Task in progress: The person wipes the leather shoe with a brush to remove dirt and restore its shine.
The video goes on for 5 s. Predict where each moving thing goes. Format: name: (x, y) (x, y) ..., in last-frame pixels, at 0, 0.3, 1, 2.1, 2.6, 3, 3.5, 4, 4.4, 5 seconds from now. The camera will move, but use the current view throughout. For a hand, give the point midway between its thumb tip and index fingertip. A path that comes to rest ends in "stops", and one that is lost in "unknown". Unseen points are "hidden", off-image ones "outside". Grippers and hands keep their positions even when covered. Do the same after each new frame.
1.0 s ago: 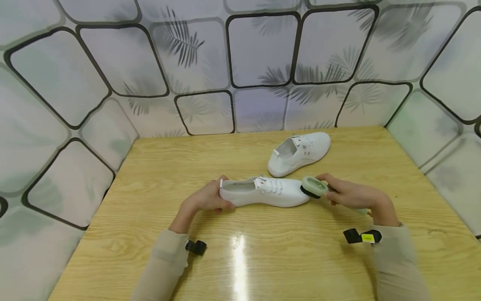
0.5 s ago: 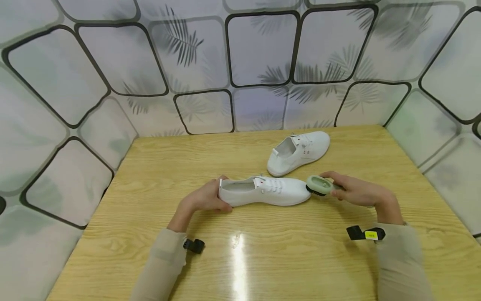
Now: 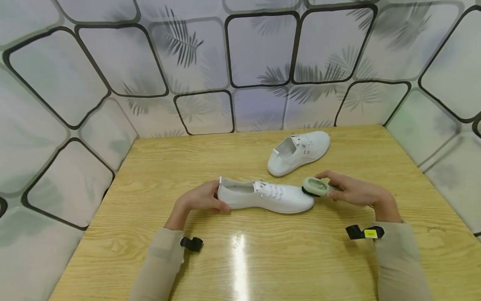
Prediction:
white leather shoe: (265, 196) (266, 197) (264, 196) (264, 198) (265, 197) (265, 197) (265, 197) (263, 198) (250, 195) (212, 194)
pale green shoe brush: (335, 193) (336, 194) (335, 184) (325, 186) (324, 193) stops
left hand: (232, 197) (232, 197) (230, 200) (230, 202) (230, 202) (229, 201) (227, 193) (228, 198) (216, 199) (187, 215)
right hand: (318, 189) (318, 191) (324, 180) (323, 178) (318, 194) unknown

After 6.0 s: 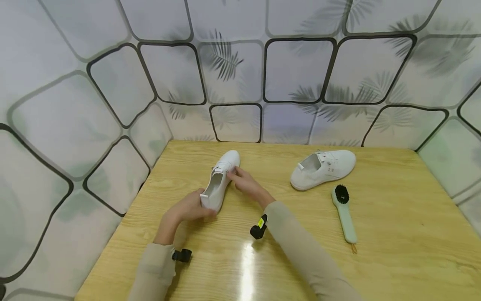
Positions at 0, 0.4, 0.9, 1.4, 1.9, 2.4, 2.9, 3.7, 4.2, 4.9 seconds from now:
white leather shoe: (220, 180) (216, 172) stops
white leather shoe: (323, 169) (323, 169) (323, 169) (323, 169) (323, 169) (323, 169) (323, 169) (327, 170) (323, 172) (308, 184)
left hand: (213, 206) (208, 196) (208, 190) (206, 199) (235, 217) (263, 207) (285, 185) (305, 175) (301, 180) (281, 193)
right hand: (231, 169) (224, 167) (218, 172) (230, 187) (276, 197) (319, 196) (345, 215) (347, 220) (342, 220) (341, 215)

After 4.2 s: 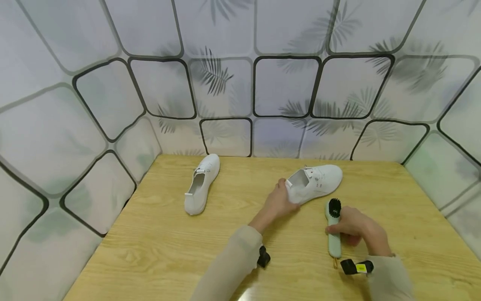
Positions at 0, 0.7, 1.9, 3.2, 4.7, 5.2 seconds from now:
white leather shoe: (313, 184) (299, 196) (280, 211) (277, 205) (278, 197) (278, 196)
left hand: (292, 192) (272, 205) (245, 214) (243, 209) (245, 199) (244, 198)
right hand: (333, 233) (332, 227) (335, 227) (336, 226) (330, 221) (331, 222)

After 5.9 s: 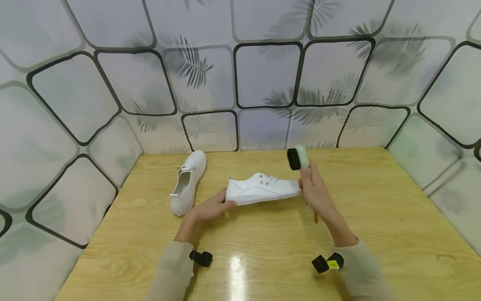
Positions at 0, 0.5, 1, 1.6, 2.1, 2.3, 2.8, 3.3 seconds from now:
pale green shoe brush: (306, 176) (261, 194) (255, 200) (251, 200) (249, 199) (250, 201) (245, 201) (250, 202)
right hand: (299, 167) (250, 181) (245, 188) (245, 189) (241, 188) stops

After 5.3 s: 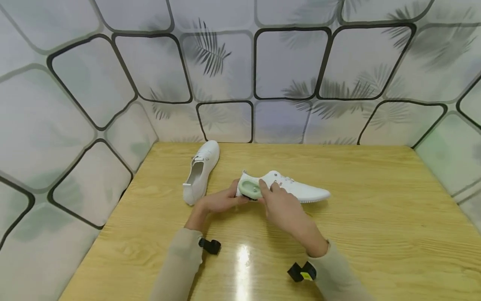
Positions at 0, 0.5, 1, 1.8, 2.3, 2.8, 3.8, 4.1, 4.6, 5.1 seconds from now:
pale green shoe brush: hidden (269, 197) (274, 199) (275, 194) (277, 196) (285, 195) (275, 197) (290, 194) (290, 197) (299, 189)
left hand: (249, 187) (247, 187) (247, 187) (249, 189) (251, 189) (251, 191) (258, 192) (252, 191) (251, 194) (254, 194)

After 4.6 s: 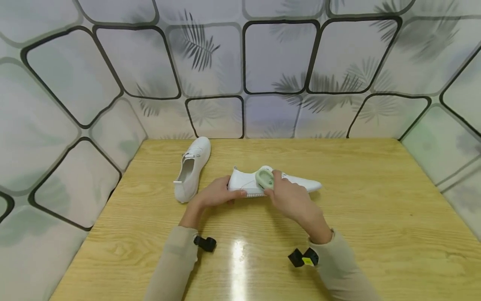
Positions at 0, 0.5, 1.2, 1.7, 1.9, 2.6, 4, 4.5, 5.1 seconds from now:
pale green shoe brush: (282, 192) (291, 184) (276, 187) (277, 185) (291, 186) (284, 185) (302, 187) (294, 189) (299, 187)
right hand: (267, 181) (270, 176) (261, 174) (264, 178) (271, 177) (270, 179) (282, 179) (278, 182) (282, 180)

